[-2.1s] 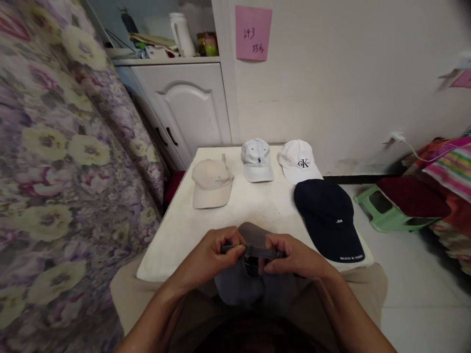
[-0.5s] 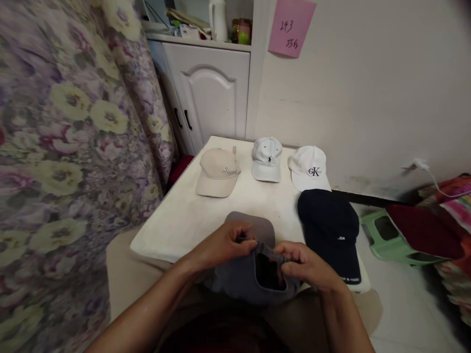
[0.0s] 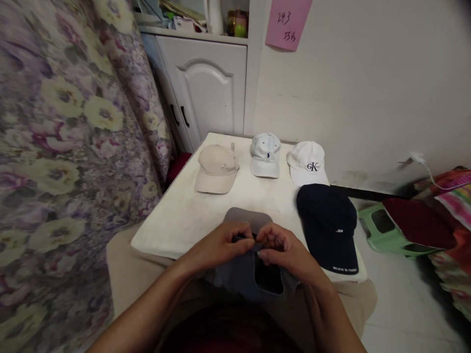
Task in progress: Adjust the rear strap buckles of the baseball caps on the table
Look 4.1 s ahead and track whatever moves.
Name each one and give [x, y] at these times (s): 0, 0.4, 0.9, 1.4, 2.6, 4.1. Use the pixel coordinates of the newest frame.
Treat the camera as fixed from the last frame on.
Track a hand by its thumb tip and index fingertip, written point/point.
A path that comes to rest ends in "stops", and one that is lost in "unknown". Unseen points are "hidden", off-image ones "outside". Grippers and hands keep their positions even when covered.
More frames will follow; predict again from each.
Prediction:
left hand: [255, 243]/[247, 251] [254, 247]/[246, 252] [253, 255]/[259, 240] [257, 259]/[257, 259] [267, 259]/[259, 253] [268, 253]/[263, 254]
right hand: [256, 255]/[258, 242] [254, 252]/[258, 248] [265, 244]/[267, 241] [262, 246]/[263, 242] [270, 237]/[271, 240] [271, 250]/[275, 256]

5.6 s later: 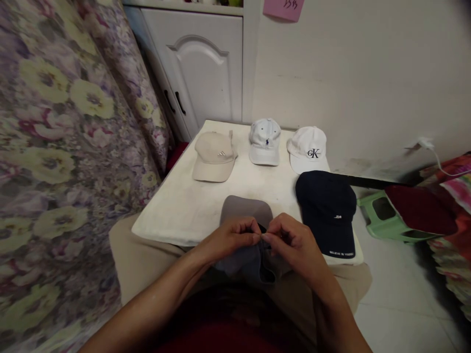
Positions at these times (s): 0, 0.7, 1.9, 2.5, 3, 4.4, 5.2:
gray baseball cap with Always lettering: [247, 248] [247, 249] [245, 244] [241, 243] [237, 245] [231, 253] [235, 250]
left hand: [262, 239]/[259, 242] [264, 239]/[260, 242] [260, 247]/[255, 240] [252, 245]/[249, 242] [239, 242]/[238, 239] [236, 240]/[231, 246] [230, 243]/[223, 246]
right hand: [265, 235]/[271, 241] [270, 245]/[265, 238] [262, 240]/[262, 241] [258, 241]/[252, 241] [242, 248]/[240, 231] [237, 248]/[235, 239] [245, 248]/[244, 239]

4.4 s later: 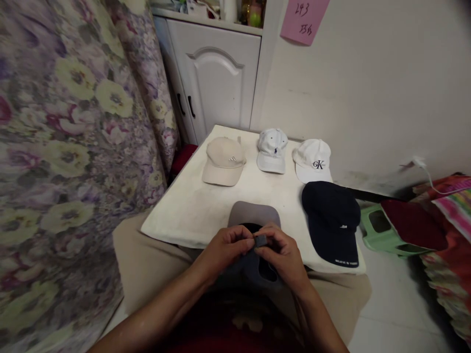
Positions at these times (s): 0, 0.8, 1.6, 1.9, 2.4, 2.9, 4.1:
left hand: [257, 241]/[250, 247] [252, 243]/[245, 246] [260, 238]/[254, 255] [261, 247]/[259, 256] [257, 249]/[260, 252] [255, 244]/[256, 247] [253, 239]/[252, 252]
right hand: [256, 249]/[255, 240] [265, 250]/[263, 240] [268, 252]/[266, 243] [265, 251]/[262, 244] [258, 255]/[254, 243] [257, 247]/[257, 238] [280, 268]/[280, 260]

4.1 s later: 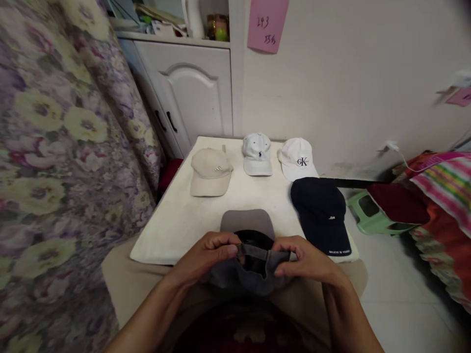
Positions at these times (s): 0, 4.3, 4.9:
gray baseball cap with Always lettering: [247, 257] [250, 220] [255, 218]
right hand: [273, 272]/[273, 264] [274, 193]/[266, 196] [280, 221]/[279, 210]

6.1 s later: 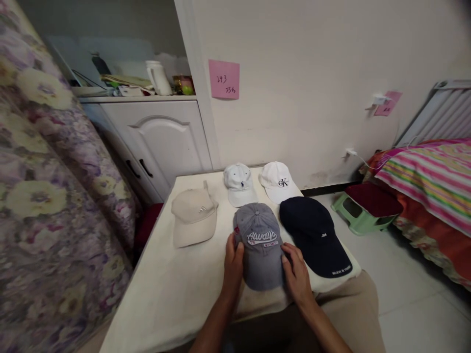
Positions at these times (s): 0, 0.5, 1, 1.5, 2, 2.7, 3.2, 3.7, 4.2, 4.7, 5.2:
gray baseball cap with Always lettering: [260, 245] [259, 251] [254, 252] [254, 246] [257, 245] [258, 244] [263, 244] [263, 246] [251, 259] stops
beige baseball cap: [194, 216] [194, 216] [194, 216] [194, 216] [194, 216] [194, 216] [194, 216] [194, 216] [194, 216] [193, 219] [191, 241]
left hand: [240, 243]/[235, 233] [245, 261]/[238, 243] [233, 241]/[228, 232] [235, 217]/[235, 213] [233, 230]/[232, 222] [231, 229]/[226, 222] [245, 259]/[234, 246] [262, 291]/[245, 245] [226, 273]/[218, 255] [190, 246]/[188, 241] [182, 280]/[179, 265]
right hand: [285, 257]/[281, 247] [284, 260]/[280, 251] [284, 262]/[281, 257] [283, 262]/[279, 256] [284, 262]/[280, 256] [283, 261]/[280, 256] [285, 260]/[282, 254] [286, 261]/[282, 256] [276, 283]/[271, 278] [200, 309]/[196, 312] [208, 276]/[208, 280]

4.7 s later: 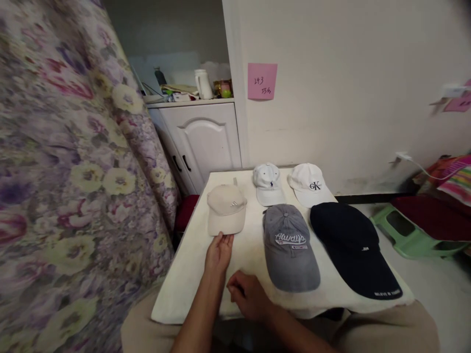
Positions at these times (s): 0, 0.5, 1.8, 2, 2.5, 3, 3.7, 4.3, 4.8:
beige baseball cap: [226, 209] [224, 229] [235, 334] [235, 340] [235, 294] outside [251, 326] [257, 336] [264, 340]
left hand: [223, 233]/[221, 228] [217, 261]/[214, 248] unknown
right hand: [232, 290]/[229, 292] [241, 262]/[239, 266] [280, 291]/[256, 280] [281, 283]/[258, 276] [283, 265]/[269, 258] [322, 348]/[311, 330] [280, 275]/[277, 270] [290, 313]/[287, 313] [267, 326]/[267, 312]

